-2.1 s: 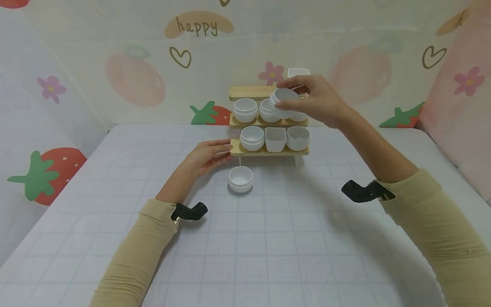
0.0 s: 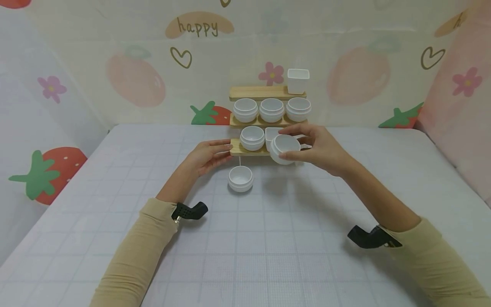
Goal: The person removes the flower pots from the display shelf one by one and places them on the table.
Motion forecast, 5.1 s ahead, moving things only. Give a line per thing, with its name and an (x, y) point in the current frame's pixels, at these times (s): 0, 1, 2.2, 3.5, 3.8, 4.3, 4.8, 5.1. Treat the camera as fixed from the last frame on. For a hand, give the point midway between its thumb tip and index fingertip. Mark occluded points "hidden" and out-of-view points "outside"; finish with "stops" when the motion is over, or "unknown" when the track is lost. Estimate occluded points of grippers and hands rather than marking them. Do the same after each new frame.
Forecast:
round white flower pot: (285, 149) (276, 166) (271, 178) stops
right hand: (276, 146) (266, 162) (263, 173) (261, 176) (260, 176) (263, 175) (267, 175) (271, 173)

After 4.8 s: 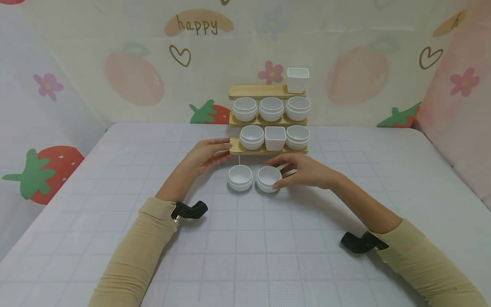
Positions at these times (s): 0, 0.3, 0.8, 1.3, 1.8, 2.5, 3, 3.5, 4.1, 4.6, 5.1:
right hand: (267, 174) (271, 172) (276, 169) (279, 164) (285, 157) (295, 142) (301, 132) (304, 126) (306, 121) (306, 111) (305, 100)

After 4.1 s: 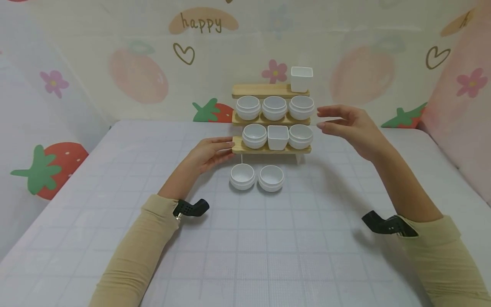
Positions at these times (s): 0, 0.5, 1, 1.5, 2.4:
right hand: (309, 121) (309, 110) (308, 99) (308, 84) (310, 74)

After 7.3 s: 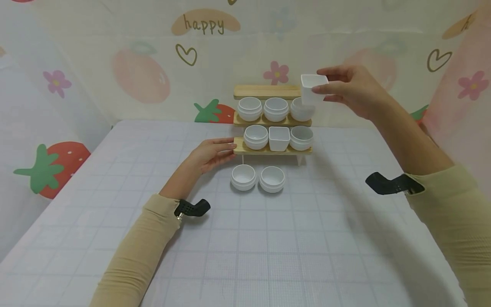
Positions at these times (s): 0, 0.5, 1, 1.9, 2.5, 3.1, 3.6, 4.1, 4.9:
square white flower pot: (314, 90) (313, 97) (317, 105) (315, 123) (317, 140) (314, 152) (310, 160) (307, 166) (304, 172)
right hand: (305, 87) (305, 94) (308, 101) (308, 120) (309, 135) (306, 147) (303, 155) (300, 160) (297, 167)

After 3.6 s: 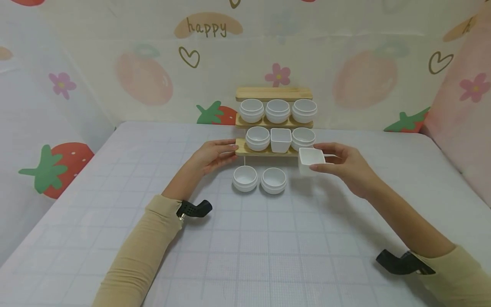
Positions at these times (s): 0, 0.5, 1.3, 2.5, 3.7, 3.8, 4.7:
square white flower pot: (311, 161) (308, 167) (305, 174) (301, 180) stops
right hand: (304, 156) (301, 162) (299, 168) (295, 175) (299, 171) (299, 170) (304, 163)

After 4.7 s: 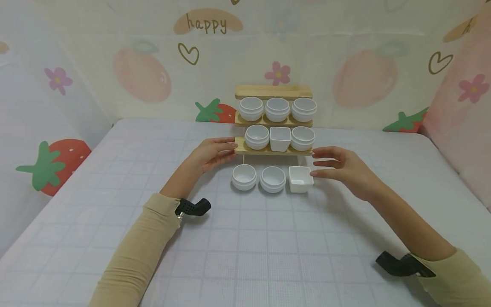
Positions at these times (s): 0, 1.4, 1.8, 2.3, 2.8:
right hand: (304, 162) (304, 147) (300, 140) (292, 130) (281, 120)

